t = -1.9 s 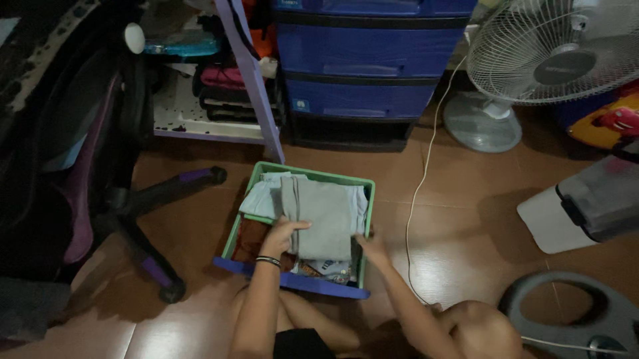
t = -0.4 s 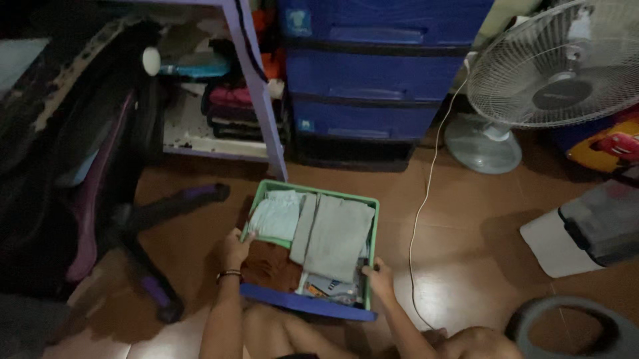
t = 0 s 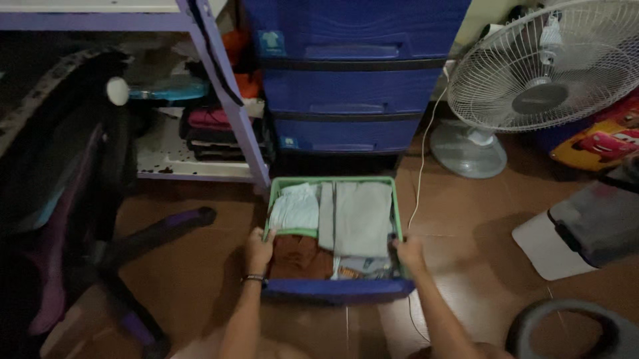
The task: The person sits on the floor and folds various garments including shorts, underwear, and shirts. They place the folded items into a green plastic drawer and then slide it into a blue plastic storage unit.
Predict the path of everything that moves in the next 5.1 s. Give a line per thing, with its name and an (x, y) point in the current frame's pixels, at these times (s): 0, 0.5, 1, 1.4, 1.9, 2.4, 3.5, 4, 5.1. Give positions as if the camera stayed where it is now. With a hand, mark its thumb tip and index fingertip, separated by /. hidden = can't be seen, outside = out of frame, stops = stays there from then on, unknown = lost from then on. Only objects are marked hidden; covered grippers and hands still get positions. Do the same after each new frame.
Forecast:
green drawer with blue front: (334, 239) (342, 211) (341, 205) (343, 203) (346, 205) (344, 208) (343, 190) (341, 186) (341, 174)
left hand: (274, 229)/(264, 237) (283, 198)/(276, 207) (282, 191)/(276, 193) (331, 191)/(325, 171) (333, 196)/(325, 174) (305, 253)/(312, 223) (301, 210)/(322, 176) (297, 197)/(323, 170) (315, 201)/(317, 172)
right hand: (392, 239)/(396, 239) (398, 205)/(403, 203) (397, 192)/(408, 185) (345, 182)/(354, 162) (346, 176)/(361, 162) (362, 254)/(360, 208) (344, 190)/(353, 167) (348, 203)/(353, 175) (351, 163)/(356, 165)

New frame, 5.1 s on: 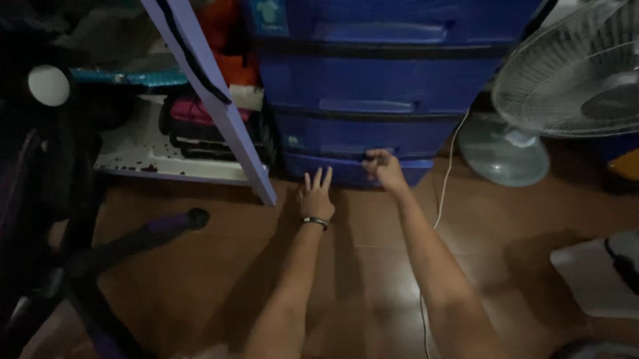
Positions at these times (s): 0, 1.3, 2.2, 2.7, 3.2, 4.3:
green drawer with blue front: (356, 172) hidden (366, 188) stops
green drawer with blue front: (364, 133) (371, 175) (357, 302) (356, 328) stops
pale mint garment: hidden (389, 156) (389, 156) (361, 290) (353, 320) (539, 284)
left hand: (324, 201)/(328, 166) (289, 165)/(286, 161) (277, 284)/(275, 279) (322, 287)/(317, 274) (335, 304)/(338, 277) (332, 287)/(332, 250)
right hand: (368, 158)/(374, 159) (451, 167)/(462, 162) (421, 298)/(421, 287) (398, 294)/(399, 281) (381, 332)/(376, 326) (553, 288)/(566, 267)

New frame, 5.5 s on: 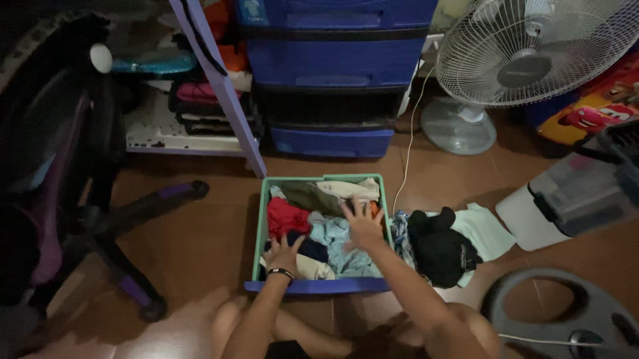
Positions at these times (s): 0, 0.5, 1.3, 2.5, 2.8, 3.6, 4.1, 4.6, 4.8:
bundle of mixed clothes: (327, 244) (341, 239) (428, 205) stops
bundle of gray, red and purple clothes: hidden hidden (334, 222) (392, 221) (471, 241) (459, 265) stops
dark gray shorts with light blue trim: hidden hidden hidden (302, 210) (302, 210) (302, 210) (240, 209) (286, 228) (316, 221)
light blue shorts: hidden hidden (359, 262) (359, 262) (359, 262) (310, 237) (300, 244) (368, 216) (390, 216)
left hand: (302, 279)/(301, 235) (330, 249)/(318, 224) (352, 243)/(348, 220) (371, 226)/(375, 200) (443, 265)/(457, 238) (332, 259)/(327, 248) (260, 235)/(259, 225) (281, 216)/(278, 214) (290, 224)/(286, 219)
right hand: (345, 247)/(344, 202) (357, 231)/(360, 216) (402, 254)/(409, 225) (421, 259)/(431, 234) (490, 272)/(508, 258) (349, 248)/(345, 243) (327, 250)/(329, 249) (387, 218)/(391, 203) (397, 237)/(405, 214)

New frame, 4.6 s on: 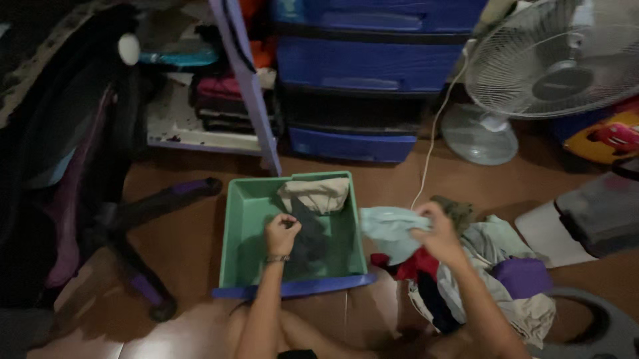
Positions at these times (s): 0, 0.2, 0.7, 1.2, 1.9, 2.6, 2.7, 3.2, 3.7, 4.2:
beige shorts: (316, 194) (316, 194) (319, 193) (327, 201) (425, 221) (449, 260) (451, 257) (439, 220) (440, 215) (406, 256)
dark gray shorts with light blue trim: (306, 237) (342, 233) (418, 251) (398, 294) stops
light blue shorts: (392, 229) (415, 230) (384, 225) stops
left hand: (298, 223)/(295, 221) (311, 234)/(307, 229) (338, 211)/(340, 202) (316, 202)/(317, 197) (421, 246)/(398, 196) (441, 242)/(432, 207) (428, 233)/(421, 195) (403, 185)/(394, 157) (391, 168)/(366, 169) (379, 220)/(391, 189)
right hand: (412, 232)/(416, 217) (422, 251)/(430, 227) (406, 246)/(424, 236) (397, 251)/(412, 226) (435, 208)/(430, 187) (470, 233)/(473, 210) (478, 222)/(476, 200) (532, 176)/(527, 158) (494, 193)/(509, 185) (454, 218)/(435, 210)

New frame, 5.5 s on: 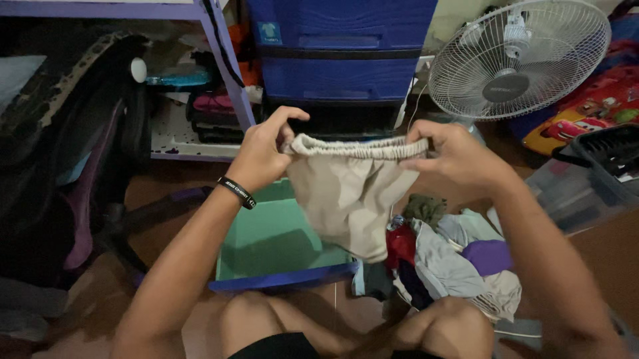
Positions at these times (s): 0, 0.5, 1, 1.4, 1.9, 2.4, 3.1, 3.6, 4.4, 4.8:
beige shorts: (351, 189) (312, 226) (299, 235) (301, 220) (289, 212) (275, 199) (284, 240) (284, 257) stops
dark gray shorts with light blue trim: (371, 279) (371, 279) (371, 279) (371, 279) (371, 279) (371, 279) (367, 268) (365, 261) (368, 241) (363, 253)
left hand: (301, 155)/(301, 133) (293, 239)/(311, 228) (317, 219)/(322, 201) (271, 208)/(290, 202) (284, 244)/(271, 218) (246, 232)/(243, 223) (313, 273)/(313, 275) (335, 255)/(338, 246) (353, 230)/(340, 217) (359, 249)/(354, 215)
right hand: (406, 163)/(408, 149) (396, 189)/(381, 156) (355, 208)/(339, 212) (360, 192)/(364, 181) (341, 205)/(335, 183) (320, 215)/(325, 207) (367, 277)/(381, 267) (354, 277)/(360, 265) (394, 228)/(382, 224) (386, 231)/(378, 227)

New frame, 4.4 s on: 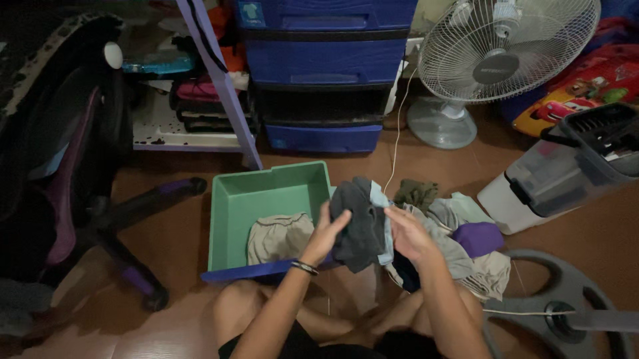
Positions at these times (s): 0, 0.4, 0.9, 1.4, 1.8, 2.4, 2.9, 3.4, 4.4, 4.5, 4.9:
dark gray shorts with light blue trim: (360, 223) (355, 236) (342, 222) (348, 209) (325, 208) (309, 206) (310, 218) (283, 234) (280, 240) stops
left hand: (346, 213)/(334, 200) (351, 232)/(347, 198) (362, 200)/(356, 165) (298, 199)/(327, 194) (312, 177)/(331, 165) (290, 201)/(317, 170) (276, 214)/(275, 195) (267, 252)/(265, 245) (317, 239)/(315, 234) (320, 230)/(319, 223) (324, 197)/(348, 200)
right hand: (387, 211)/(376, 207) (379, 213)/(371, 210) (365, 210)/(376, 174) (384, 168)/(386, 162) (354, 189)/(366, 186) (335, 220)/(337, 201) (337, 206)/(336, 188) (323, 239)/(313, 234) (356, 211)/(356, 200) (362, 204)/(362, 196) (365, 215)/(368, 205)

